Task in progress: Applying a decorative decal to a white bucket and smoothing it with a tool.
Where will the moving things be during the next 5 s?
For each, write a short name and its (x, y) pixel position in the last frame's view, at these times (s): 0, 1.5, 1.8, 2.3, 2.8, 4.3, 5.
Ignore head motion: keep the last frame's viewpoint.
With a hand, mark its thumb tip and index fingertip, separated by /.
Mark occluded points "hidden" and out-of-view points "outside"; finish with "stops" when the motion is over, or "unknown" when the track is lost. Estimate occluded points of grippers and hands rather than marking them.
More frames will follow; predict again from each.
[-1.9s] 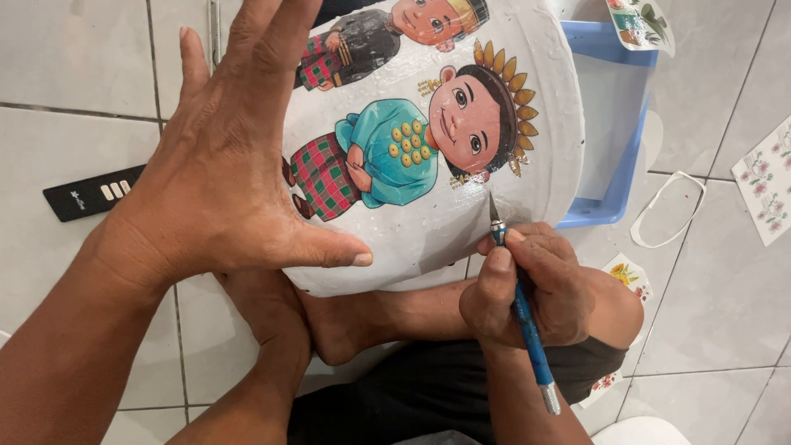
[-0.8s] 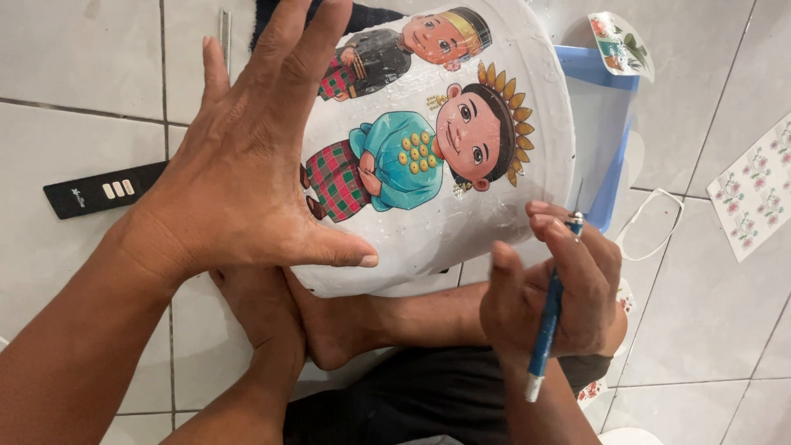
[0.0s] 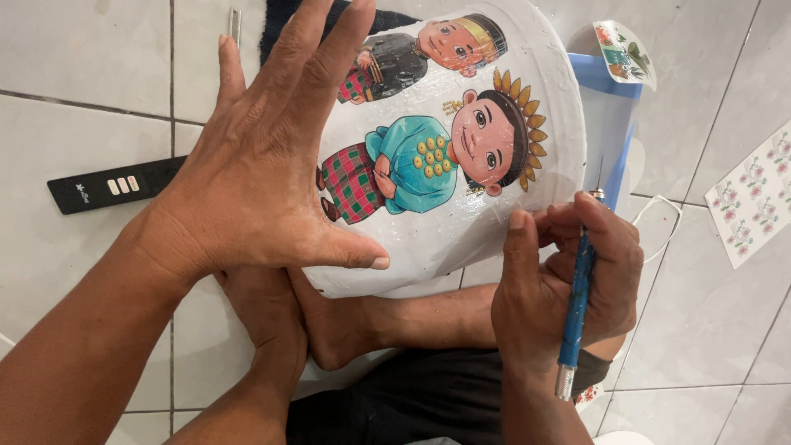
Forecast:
white bucket with cartoon couple decal: (435, 148) (436, 149) (438, 149) (438, 148) (442, 148) (394, 181) (385, 176)
blue craft knife: (580, 290) (639, 231) (636, 226) (643, 224) (671, 244) (596, 397) (591, 337)
left hand: (365, 271)/(360, 17) (363, 264)/(363, 10) (365, 262)/(365, 11) (363, 264)/(361, 10) (366, 266)/(366, 11) (474, 339)/(466, 234) (452, 348)/(454, 249)
right hand: (521, 210)/(584, 201) (573, 199)/(570, 200) (571, 195)/(570, 200) (576, 193)/(573, 194) (625, 205)/(619, 205) (614, 426)/(583, 343) (520, 284)/(550, 278)

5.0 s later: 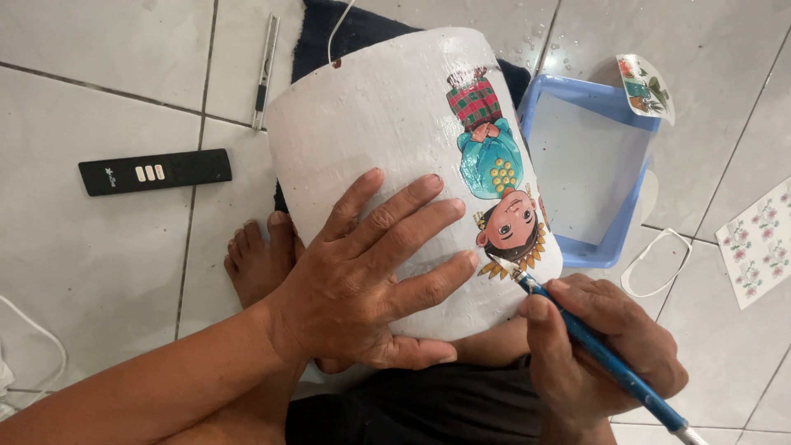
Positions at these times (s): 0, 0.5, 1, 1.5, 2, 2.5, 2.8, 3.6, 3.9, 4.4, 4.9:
white bucket with cartoon couple decal: (414, 182) (409, 178) (407, 178) (407, 179) (407, 179) (408, 180) (408, 181) (406, 180) (404, 181) (428, 205) (473, 208)
blue craft knife: (596, 350) (570, 356) (558, 354) (557, 352) (561, 353) (558, 353) (555, 353) (583, 346) (619, 326) (579, 354) (696, 273)
left hand: (464, 349)/(474, 257) (460, 350)/(474, 259) (460, 348)/(474, 260) (462, 347)/(473, 259) (464, 348)/(474, 258) (464, 350)/(472, 256) (459, 353)/(465, 259) (462, 350)/(468, 247) (459, 358)/(468, 245) (328, 133)/(337, 54) (245, 133)/(285, 70)
right hand: (533, 294)/(561, 291) (525, 296)/(551, 299) (518, 297)/(528, 306) (513, 291)/(524, 301) (519, 295)/(529, 304) (516, 295)/(525, 303) (511, 296)/(522, 301) (537, 288)/(554, 285) (577, 265)/(597, 261) (614, 339)/(589, 287) (718, 225)/(692, 203)

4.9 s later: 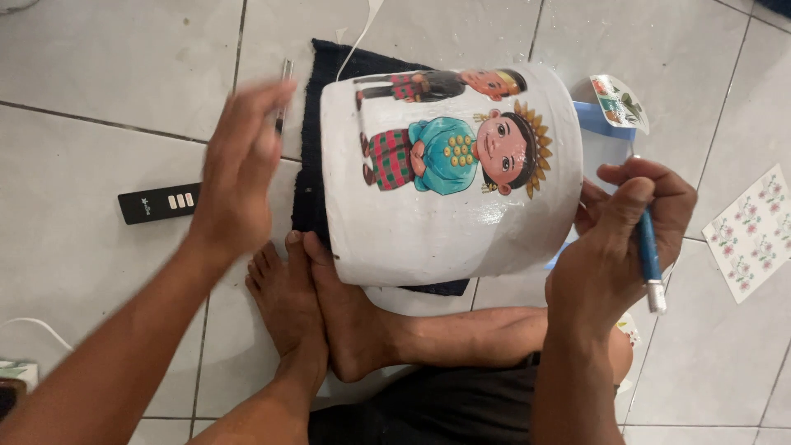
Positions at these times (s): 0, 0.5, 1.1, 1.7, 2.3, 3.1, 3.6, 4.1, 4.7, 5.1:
white bucket with cartoon couple decal: (451, 176) (458, 164) (453, 168) (425, 142) (433, 161) (442, 181) (432, 160) (427, 174) stops
blue craft knife: (645, 229) (643, 196) (537, 297) (493, 258) (512, 245) (540, 219) (574, 242) (562, 271) (535, 258) (537, 259)
left hand: (268, 133)/(298, 89) (299, 161)/(328, 131) (416, 57)/(426, 43) (262, 31)/(288, 51) (256, 49)/(300, 87) (299, 109)/(283, 101) (457, 81)/outside (473, 143)/(432, 92) (488, 108)/(432, 82) (474, 130)/(434, 81)
right hand: (651, 183)/(636, 174) (656, 150)/(634, 128) (555, 273)/(544, 249) (498, 232)/(475, 230) (506, 203)/(489, 211) (495, 176)/(482, 180) (602, 233)/(584, 190) (536, 225)/(533, 214) (492, 210)/(505, 199) (496, 214)/(512, 201)

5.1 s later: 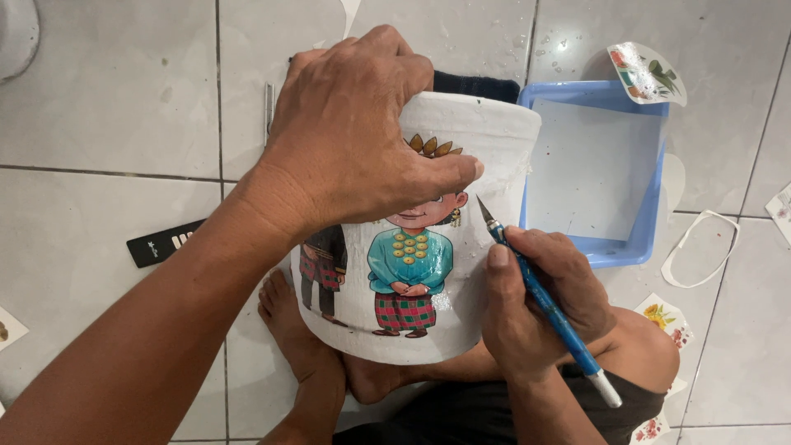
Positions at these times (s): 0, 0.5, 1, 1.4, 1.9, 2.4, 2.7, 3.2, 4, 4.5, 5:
white bucket with cartoon couple decal: (413, 225) (416, 223) (414, 218) (412, 216) (413, 215) (411, 214) (411, 215) (412, 213) stops
blue craft knife: (546, 304) (553, 320) (533, 317) (533, 317) (528, 315) (531, 310) (528, 309) (530, 308) (529, 306) (520, 310) (511, 314)
left hand: (466, 163)/(419, 113) (463, 177)/(420, 114) (450, 202)/(424, 99) (449, 200)/(419, 106) (453, 194)/(420, 105) (451, 193)/(421, 103) (444, 189)/(419, 107) (442, 181)/(416, 108) stops
right hand: (500, 252)/(516, 238) (508, 262)/(522, 252) (488, 262)/(502, 253) (488, 259)/(499, 252) (486, 258)/(498, 254) (482, 254)/(497, 247) (481, 256)/(495, 248) (482, 255)/(496, 247) (488, 254)/(495, 248) (483, 256)/(493, 250) (478, 254)/(490, 248)

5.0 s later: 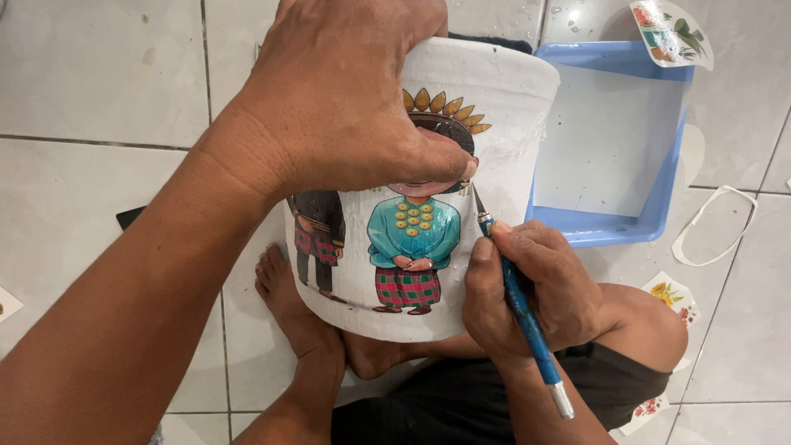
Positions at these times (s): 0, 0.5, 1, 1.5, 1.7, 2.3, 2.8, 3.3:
blue craft knife: (522, 305) (521, 308) (514, 313) (518, 319) (540, 311) (535, 300) (537, 305) (563, 307)
right hand: (487, 241)/(501, 234) (488, 243)/(499, 239) (484, 247)/(498, 240) (492, 254)/(501, 251) (510, 245)/(521, 239) (504, 235)/(509, 231) (505, 240)/(513, 237) (503, 255)/(518, 247)

